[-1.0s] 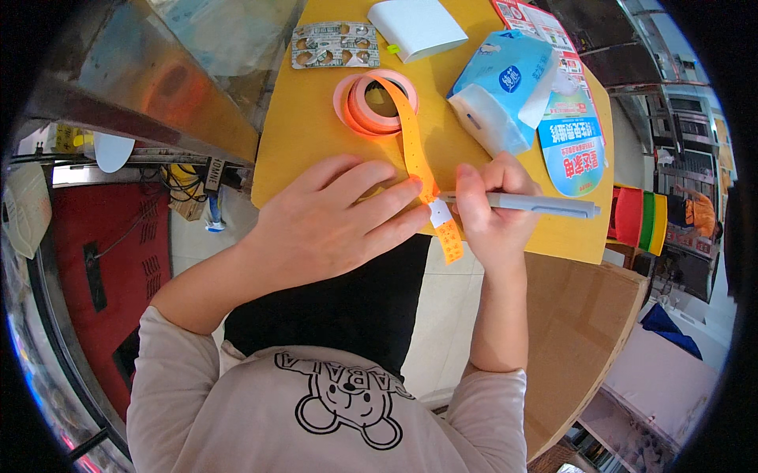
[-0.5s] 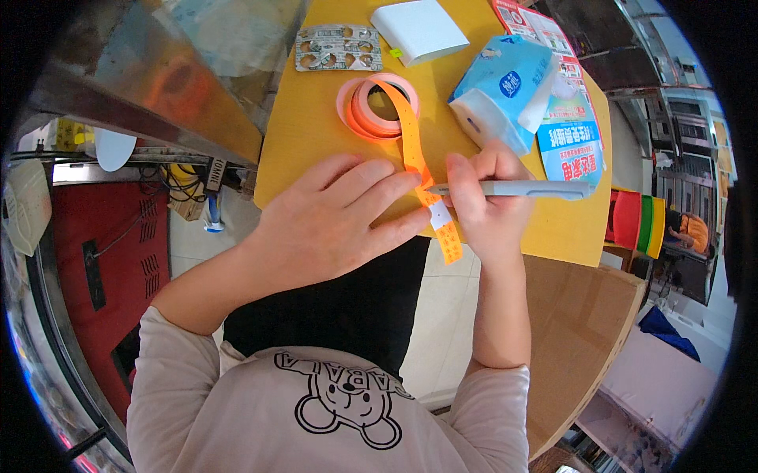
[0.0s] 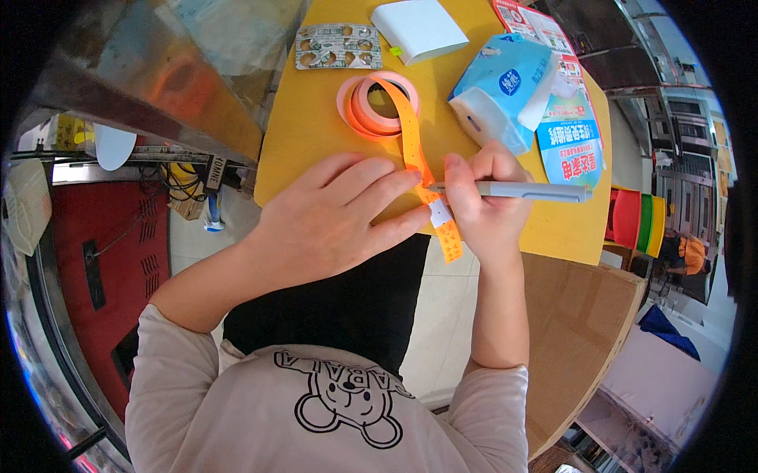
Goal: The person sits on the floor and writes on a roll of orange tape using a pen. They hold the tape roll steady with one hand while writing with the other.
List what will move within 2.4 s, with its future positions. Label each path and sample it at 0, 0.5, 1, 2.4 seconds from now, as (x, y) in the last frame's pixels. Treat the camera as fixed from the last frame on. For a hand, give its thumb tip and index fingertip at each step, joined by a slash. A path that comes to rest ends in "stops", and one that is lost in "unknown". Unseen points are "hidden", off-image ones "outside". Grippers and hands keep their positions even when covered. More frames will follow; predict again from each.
grey pen: (512, 190) (512, 192) (521, 192) (555, 229)
left hand: (382, 229)/(424, 211) (384, 225)/(424, 210) (382, 227)/(425, 209) (395, 228)/(435, 197)
right hand: (446, 160)/(474, 189) (447, 161)/(476, 189) (460, 156)/(481, 188) (545, 193)/(539, 189)

